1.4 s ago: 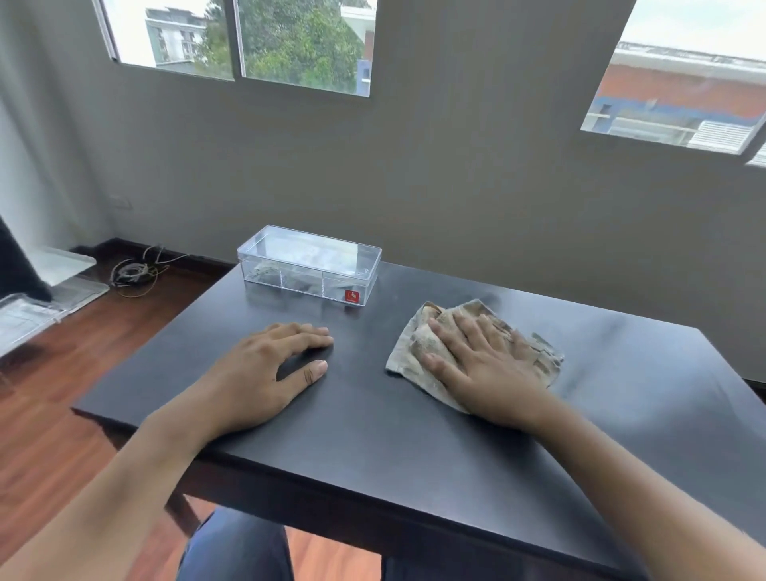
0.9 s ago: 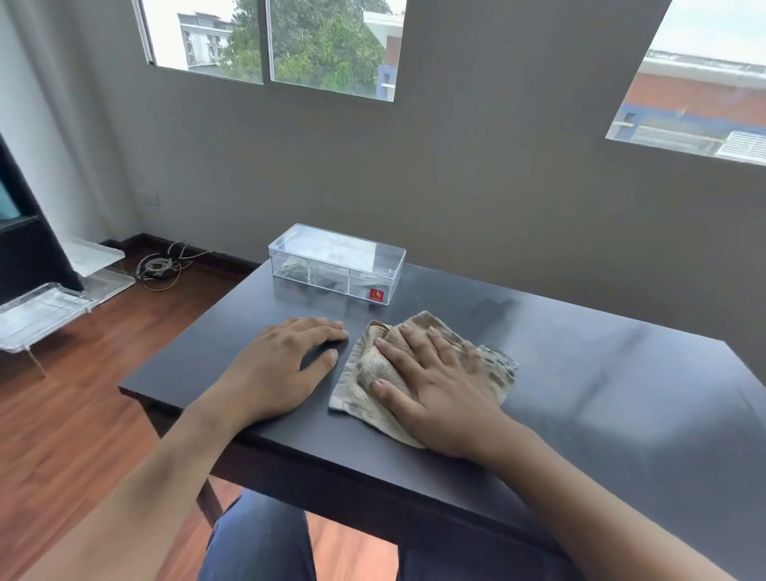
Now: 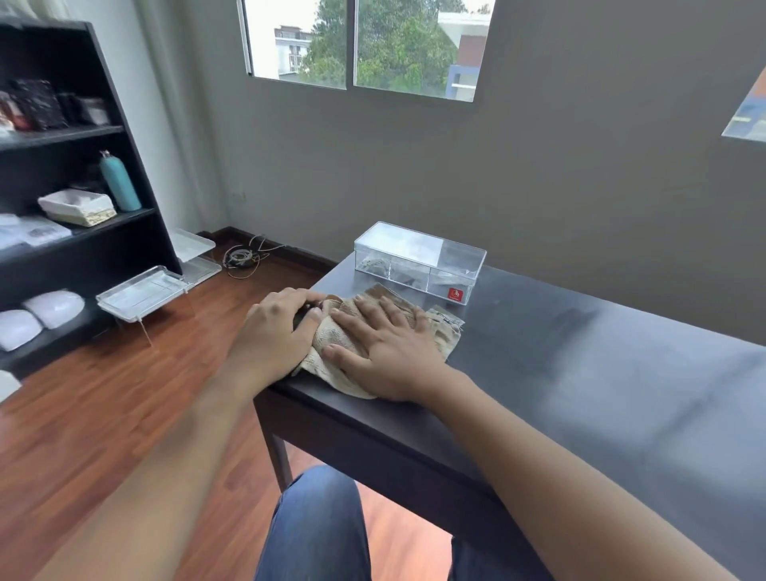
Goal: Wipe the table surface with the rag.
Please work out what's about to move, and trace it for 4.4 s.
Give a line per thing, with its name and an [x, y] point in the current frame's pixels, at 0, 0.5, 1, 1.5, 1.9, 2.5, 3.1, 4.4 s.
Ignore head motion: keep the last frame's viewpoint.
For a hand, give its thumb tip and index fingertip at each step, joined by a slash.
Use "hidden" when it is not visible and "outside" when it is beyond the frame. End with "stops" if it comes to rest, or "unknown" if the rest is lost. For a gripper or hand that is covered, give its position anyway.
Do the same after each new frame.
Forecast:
beige cloth rag: [377, 338] [544, 389] [545, 313] [545, 304] [538, 387] [522, 409] [714, 436] outside
left hand: [317, 312]/[325, 300] [438, 353]/[433, 334] [443, 351]/[438, 326] [442, 352]/[438, 326] [446, 349]/[438, 335] [521, 370]/[496, 360] [689, 387]/[687, 354] outside
right hand: [327, 344]/[336, 308] [515, 387]/[506, 347] [508, 301]/[513, 285] [509, 293]/[518, 278] [502, 390]/[493, 344] [557, 398]/[560, 388] outside outside

